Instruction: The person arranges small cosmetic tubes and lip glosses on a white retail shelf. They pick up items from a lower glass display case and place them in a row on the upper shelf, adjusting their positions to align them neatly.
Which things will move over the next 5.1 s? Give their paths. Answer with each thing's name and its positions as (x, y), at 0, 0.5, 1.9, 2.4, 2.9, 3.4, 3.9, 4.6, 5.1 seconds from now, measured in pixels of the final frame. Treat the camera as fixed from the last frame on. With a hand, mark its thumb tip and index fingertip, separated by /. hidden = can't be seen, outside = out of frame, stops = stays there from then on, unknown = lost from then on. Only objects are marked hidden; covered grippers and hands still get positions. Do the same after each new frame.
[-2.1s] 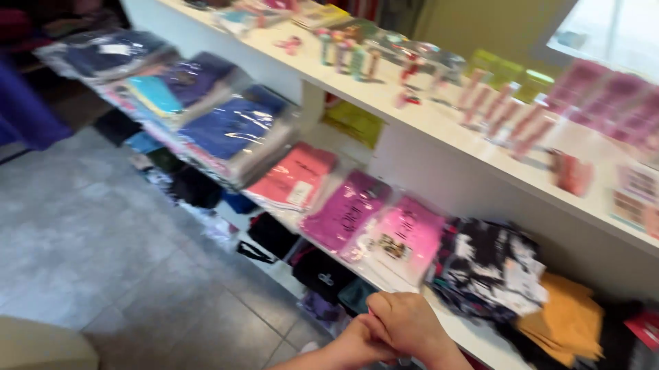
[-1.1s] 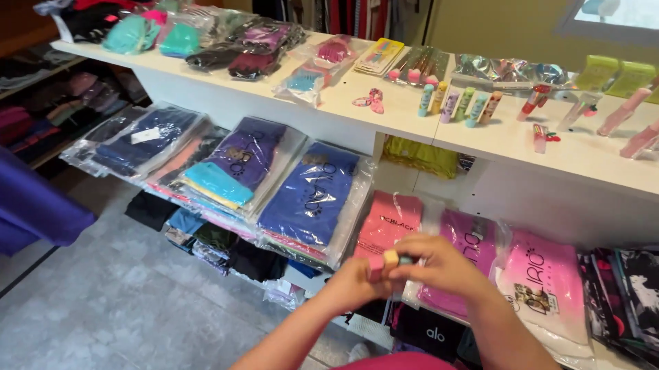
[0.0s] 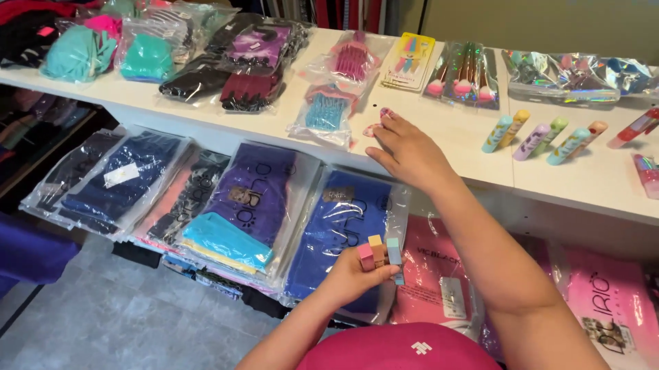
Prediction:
pink square lip gloss: (366, 257) (396, 145) (386, 145) (337, 160) (340, 162) (344, 162) (345, 163) (402, 153) (432, 90)
peach square lip gloss: (377, 250) (410, 136) (417, 134) (438, 117) (439, 122) stops
blue square lip gloss: (395, 259) (432, 156) hidden (459, 127) stops
left hand: (397, 269)/(370, 270) (422, 168)/(422, 157) (416, 161)/(421, 143) (367, 162)/(365, 161) (368, 165)/(365, 166) (370, 164)/(368, 166) (371, 165)/(369, 167) (424, 173)/(414, 165) (425, 162)/(411, 123)
right hand: (369, 151)/(369, 134) (441, 146)/(437, 126) (424, 131)/(419, 121) (443, 108)/(446, 100) (448, 115)/(446, 109) (451, 117)/(449, 109) (450, 117)/(451, 112) (406, 150)/(396, 137) (437, 79)/(438, 72)

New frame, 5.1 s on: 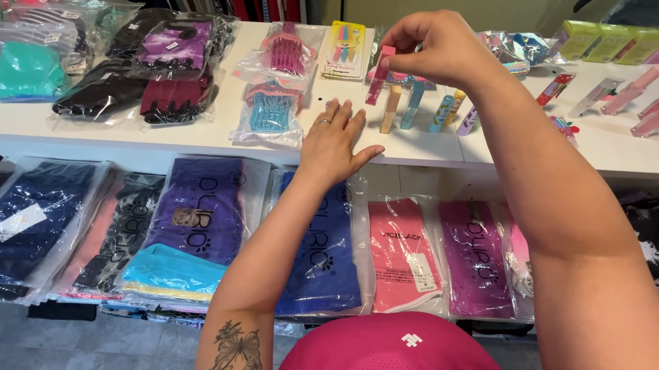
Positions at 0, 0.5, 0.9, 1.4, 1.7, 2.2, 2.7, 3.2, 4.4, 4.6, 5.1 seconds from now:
pink square lip gloss: (379, 76) (369, 96) (367, 100) stops
bagged magenta hairbrush: (285, 53) (285, 53) (285, 53) (285, 53) (285, 53) (285, 50) (282, 51) (271, 46) (270, 54) stops
bagged blue hairbrush: (270, 113) (270, 113) (270, 113) (270, 113) (270, 113) (270, 113) (270, 113) (265, 119) (254, 114) stops
left hand: (381, 149)/(361, 112) (385, 148)/(348, 117) (385, 148)/(348, 117) (384, 147)/(348, 117) (378, 171)/(363, 146) (316, 80)/(304, 53) (297, 100)/(300, 65) (302, 67)/(278, 35) (360, 155)/(336, 133) (363, 142)/(349, 108) (401, 109)/(396, 95)
right hand: (384, 64)/(384, 57) (374, 83)/(371, 76) (372, 91)/(369, 84) (371, 90)/(369, 83) (382, 73)/(389, 44) (493, 230)/(490, 216) (521, 241)/(521, 226) (534, 245)/(535, 228) (544, 248)/(547, 233) (548, 249)/(553, 233) (563, 254)/(568, 240)

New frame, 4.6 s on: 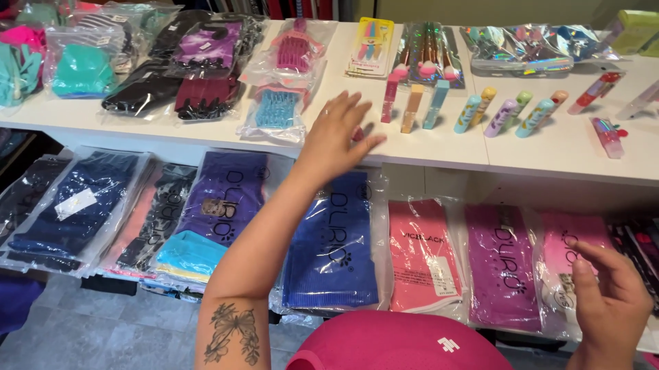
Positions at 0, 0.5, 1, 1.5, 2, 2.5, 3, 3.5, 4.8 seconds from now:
left hand: (381, 139)/(369, 105) (422, 106)/(418, 92) (405, 87)/(403, 67) (397, 92)/(389, 88) (398, 94)/(390, 89) (397, 100)/(390, 83) (419, 238)/(419, 227) (379, 279)/(383, 279) (375, 278)/(378, 279)
right hand: (575, 258)/(582, 242) (592, 266)/(599, 250) (597, 269)/(606, 254) (600, 268)/(608, 252) (597, 267)/(607, 252) (597, 266)/(605, 251) (528, 182)/(537, 165) (412, 105)/(417, 84) (414, 108)/(418, 95)

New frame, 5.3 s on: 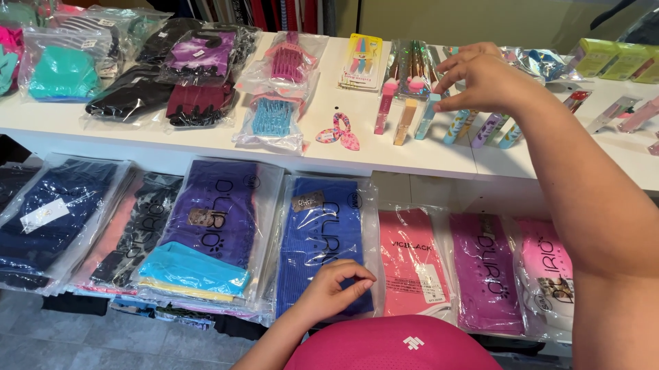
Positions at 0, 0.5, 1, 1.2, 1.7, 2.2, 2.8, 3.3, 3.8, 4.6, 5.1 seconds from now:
light blue round lip balm: (511, 136) (511, 136) (511, 136) (511, 136) (511, 136) (511, 136) (511, 136) (511, 136) (511, 136) (522, 135) (528, 138)
left hand: (370, 281)/(373, 282) (370, 281)/(373, 281) (371, 280)/(373, 280) (371, 280)/(373, 279) (363, 287)/(365, 290) (422, 318)/(421, 321) outside outside outside (455, 319)/(453, 322) (454, 318)/(453, 323)
right hand: (437, 111)/(435, 96) (435, 110)/(435, 98) (436, 110)/(434, 96) (443, 102)/(441, 77) (485, 303)/(472, 308) outside outside outside (558, 147)/(563, 127) (520, 131)/(531, 125) (524, 133)/(528, 122)

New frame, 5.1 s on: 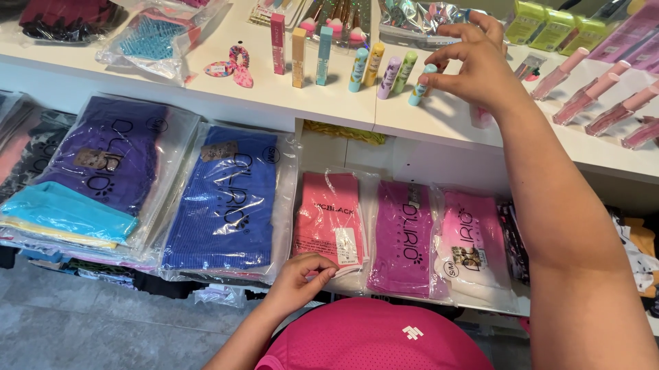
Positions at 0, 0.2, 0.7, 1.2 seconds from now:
right hand: (422, 80)/(428, 69) (421, 68)/(428, 49) (389, 71)/(397, 61) (388, 72)/(396, 65)

